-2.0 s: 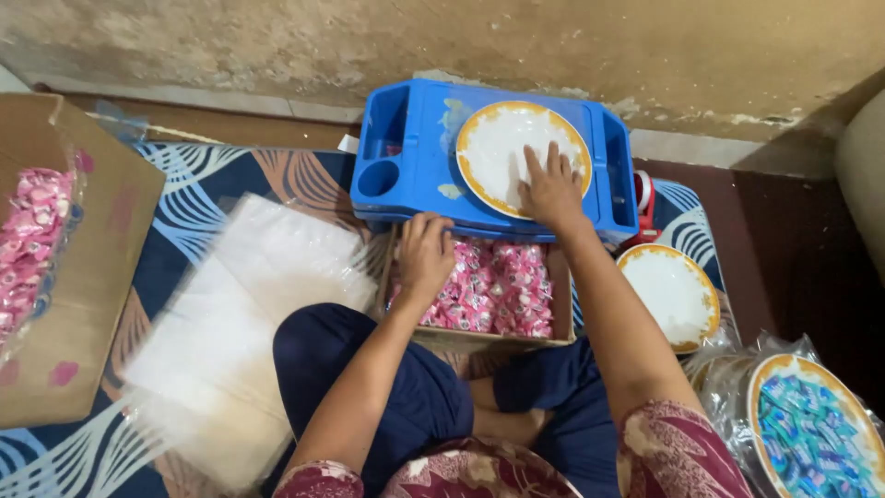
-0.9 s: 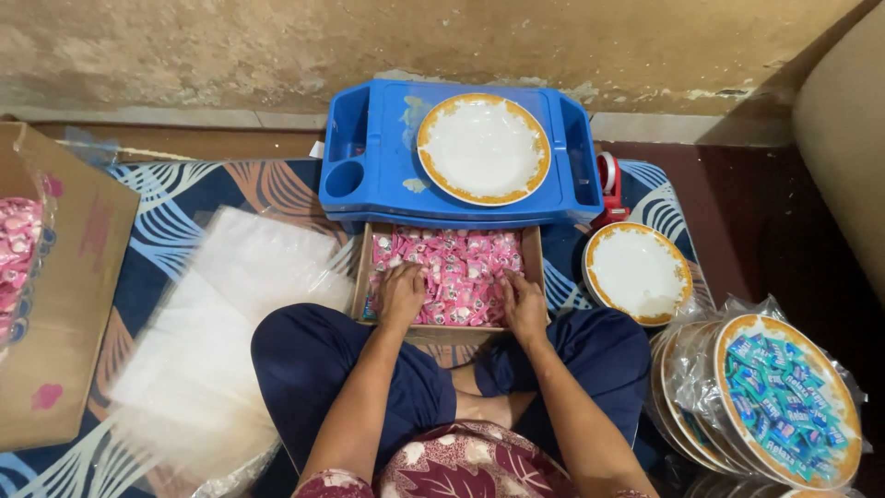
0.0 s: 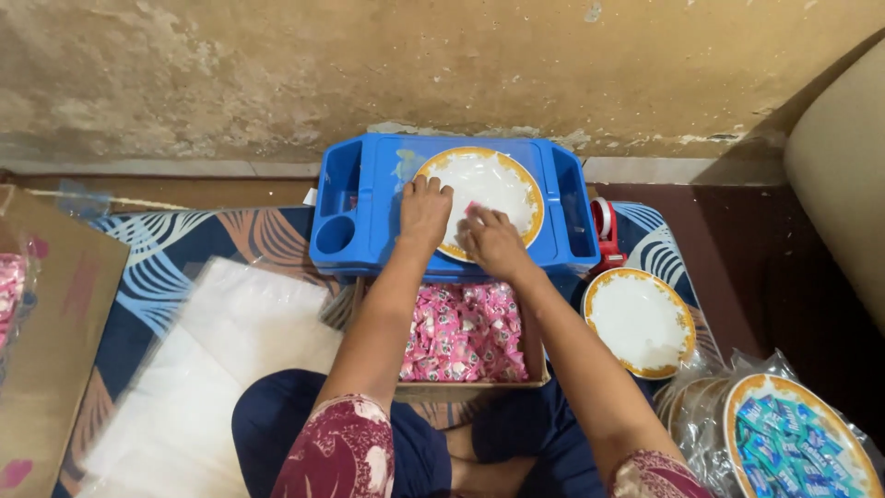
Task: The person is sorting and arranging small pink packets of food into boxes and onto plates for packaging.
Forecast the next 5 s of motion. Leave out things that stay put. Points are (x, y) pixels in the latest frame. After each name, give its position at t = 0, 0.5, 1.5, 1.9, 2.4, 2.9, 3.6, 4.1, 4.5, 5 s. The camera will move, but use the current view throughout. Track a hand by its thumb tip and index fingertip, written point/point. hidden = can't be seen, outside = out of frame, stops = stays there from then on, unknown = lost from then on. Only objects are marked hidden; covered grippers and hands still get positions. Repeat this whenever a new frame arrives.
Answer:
pink candy packet: (473, 210) (488, 181) stops
pink candy packet: hidden hidden hidden hidden hidden (451, 233) (451, 204) stops
pink candy packet: hidden hidden hidden hidden hidden (493, 232) (478, 192) stops
pink candy packet: hidden hidden hidden hidden hidden hidden hidden (403, 293) (452, 219) (452, 219)
left hand: (439, 200)/(443, 196) (439, 187)/(433, 189) (413, 326)/(417, 321) (411, 335)/(416, 326) (409, 329)/(410, 318) (432, 232)/(431, 207) (414, 348)/(408, 323) (402, 299)/(402, 289) (424, 242)/(422, 221) (407, 330)/(406, 303)
right hand: (464, 237)/(460, 227) (465, 230)/(455, 211) (511, 341)/(504, 315) (505, 332)/(501, 321) (503, 333)/(501, 325) (536, 231)/(530, 210) (491, 343)/(491, 328) (522, 307)/(512, 289) (519, 228)/(516, 209) (489, 322)/(494, 307)

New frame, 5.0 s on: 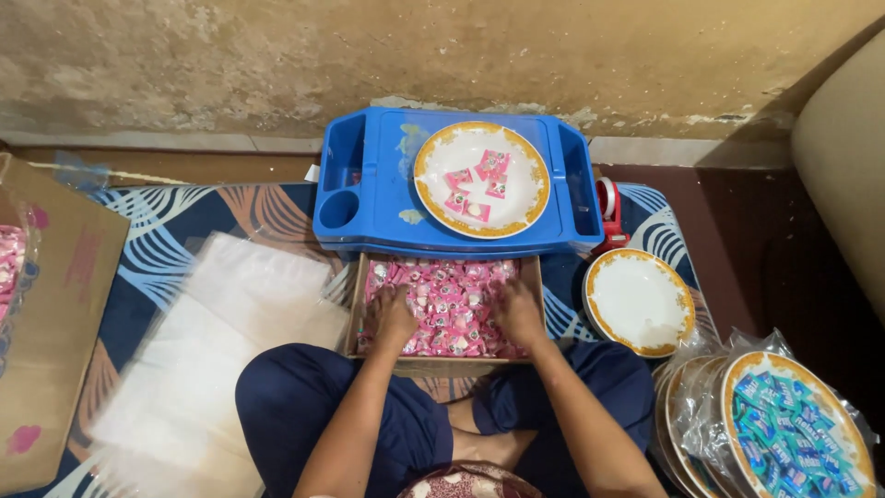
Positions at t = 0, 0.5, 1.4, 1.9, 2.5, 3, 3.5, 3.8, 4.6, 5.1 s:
left hand: (409, 311)/(409, 285) (407, 312)/(408, 309) (452, 193)/(444, 159) (378, 214)/(342, 206) (382, 204)/(357, 199) (395, 273)/(391, 249) (423, 331)/(427, 306) (413, 321)/(421, 306) (417, 310)/(413, 295) (433, 188)/(422, 172)
right hand: (491, 304)/(496, 289) (495, 313)/(493, 311) (507, 197)/(508, 167) (539, 222)/(568, 210) (544, 208)/(569, 197) (506, 272)/(504, 268) (486, 325)/(488, 303) (502, 320)/(505, 309) (515, 303)/(509, 290) (543, 180)/(560, 162)

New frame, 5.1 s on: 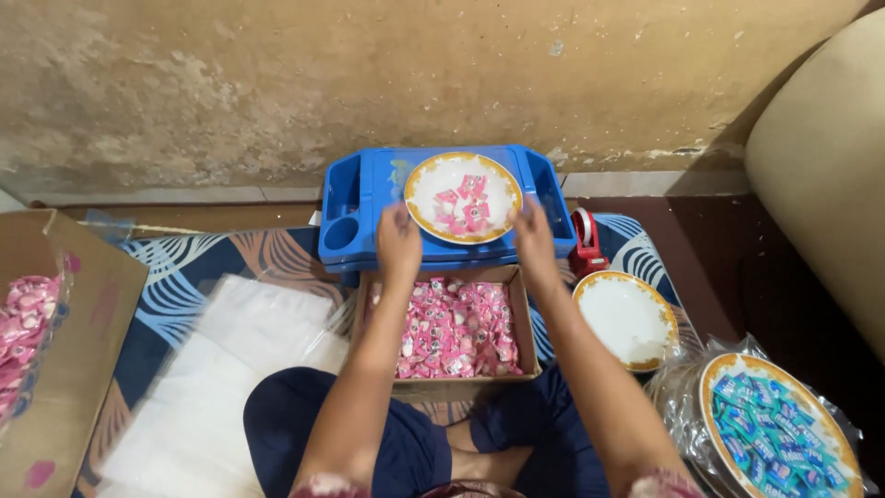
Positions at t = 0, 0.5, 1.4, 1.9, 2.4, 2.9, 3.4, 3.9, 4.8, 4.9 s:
pink candy packet: hidden hidden hidden hidden hidden (408, 352) (399, 332) (396, 232) hidden hidden
left hand: (415, 220)/(405, 208) (416, 361)/(422, 342) (414, 235)/(417, 232) (420, 346)/(417, 330) (409, 345)/(412, 333) (400, 340)/(406, 327) (402, 332)/(400, 321) (416, 241)/(418, 236) (418, 346)/(424, 338) (419, 345)/(424, 338)
right hand: (511, 208)/(527, 194) (479, 359)/(477, 341) (483, 250)/(492, 249) (477, 354)/(479, 341) (491, 343)/(488, 329) (507, 343)/(496, 322) (502, 342)/(489, 335) (464, 225)/(457, 207) (435, 211)/(435, 192) (442, 212)/(437, 198)

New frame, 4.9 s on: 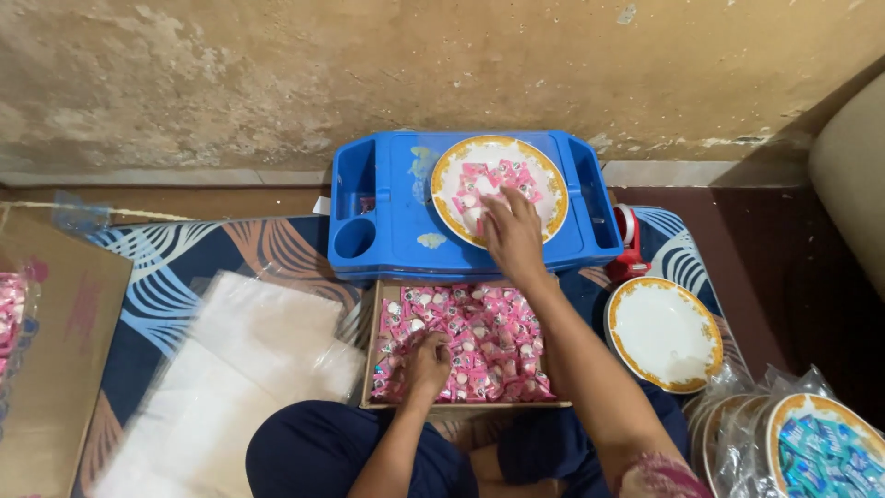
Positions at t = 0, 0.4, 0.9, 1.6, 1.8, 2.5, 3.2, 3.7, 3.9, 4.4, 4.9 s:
left hand: (447, 352)/(453, 344) (444, 353)/(450, 344) (446, 350)/(452, 343) (440, 352)/(436, 335) (440, 357)/(438, 335) (438, 349)/(439, 344) (438, 281)/(435, 272) (443, 360)/(437, 339) (433, 344)/(437, 340) (452, 274)/(440, 283) (431, 328)/(424, 314)
right hand: (486, 215)/(480, 198) (495, 220)/(493, 204) (479, 212)/(483, 201) (508, 298)/(504, 291) (504, 351)/(509, 327) (520, 362)/(518, 341) (546, 278)/(537, 275) (513, 355)/(510, 342) (526, 354)/(518, 332) (570, 289)/(576, 269) (516, 333)/(515, 320)

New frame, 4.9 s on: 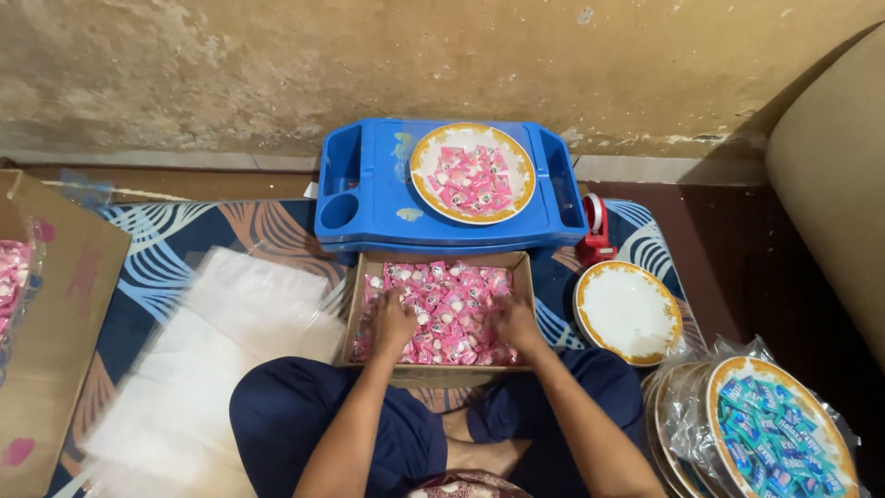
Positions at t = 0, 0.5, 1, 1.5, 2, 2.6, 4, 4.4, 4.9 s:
left hand: (411, 306)/(404, 294) (410, 336)/(413, 321) (403, 330)/(412, 327) (435, 199)/(432, 174) (419, 322)/(418, 314) (420, 333)/(421, 310) (426, 336)/(420, 320) (418, 332)/(423, 321) (405, 331)/(412, 312)
right hand: (492, 312)/(492, 301) (498, 334)/(491, 320) (505, 330)/(493, 316) (513, 186)/(513, 162) (472, 191)/(459, 173) (485, 341)/(487, 323) (482, 348)/(485, 325) (496, 331)/(493, 323) (504, 322)/(496, 310)

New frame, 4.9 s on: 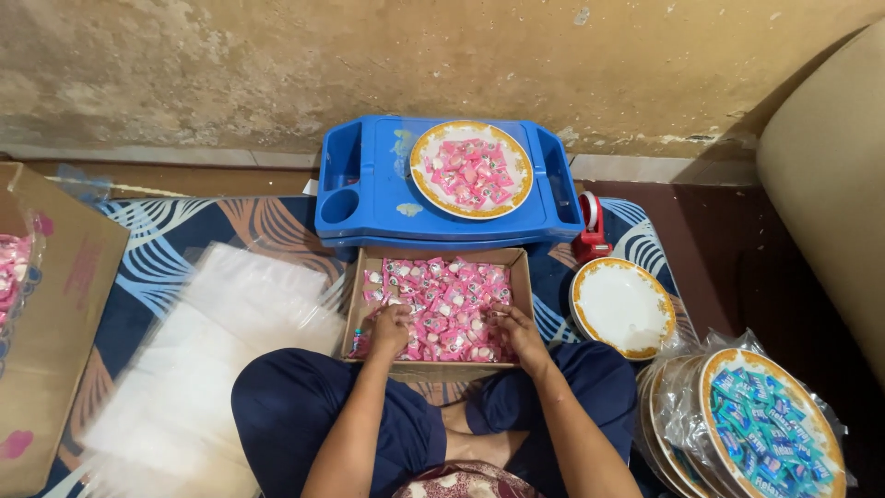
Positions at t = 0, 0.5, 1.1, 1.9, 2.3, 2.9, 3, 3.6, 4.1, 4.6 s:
pink candy packet: hidden hidden hidden hidden hidden hidden hidden (408, 308) (432, 251) hidden
left hand: (402, 327)/(409, 308) (426, 192)/(427, 187) (403, 307)/(386, 273) (416, 317)/(417, 286) (425, 299)/(413, 282) (422, 324)/(412, 298) (423, 339)/(413, 318) (405, 319)/(410, 299) (429, 241)/(434, 236) (416, 287)/(413, 273)
right hand: (501, 317)/(493, 306) (521, 208)/(519, 185) (479, 317)/(491, 284) (487, 314)/(491, 300) (505, 290)/(496, 282) (479, 342)/(481, 322) (473, 344)/(478, 328) (496, 320)/(494, 309) (507, 267)/(504, 260) (486, 315)/(486, 297)

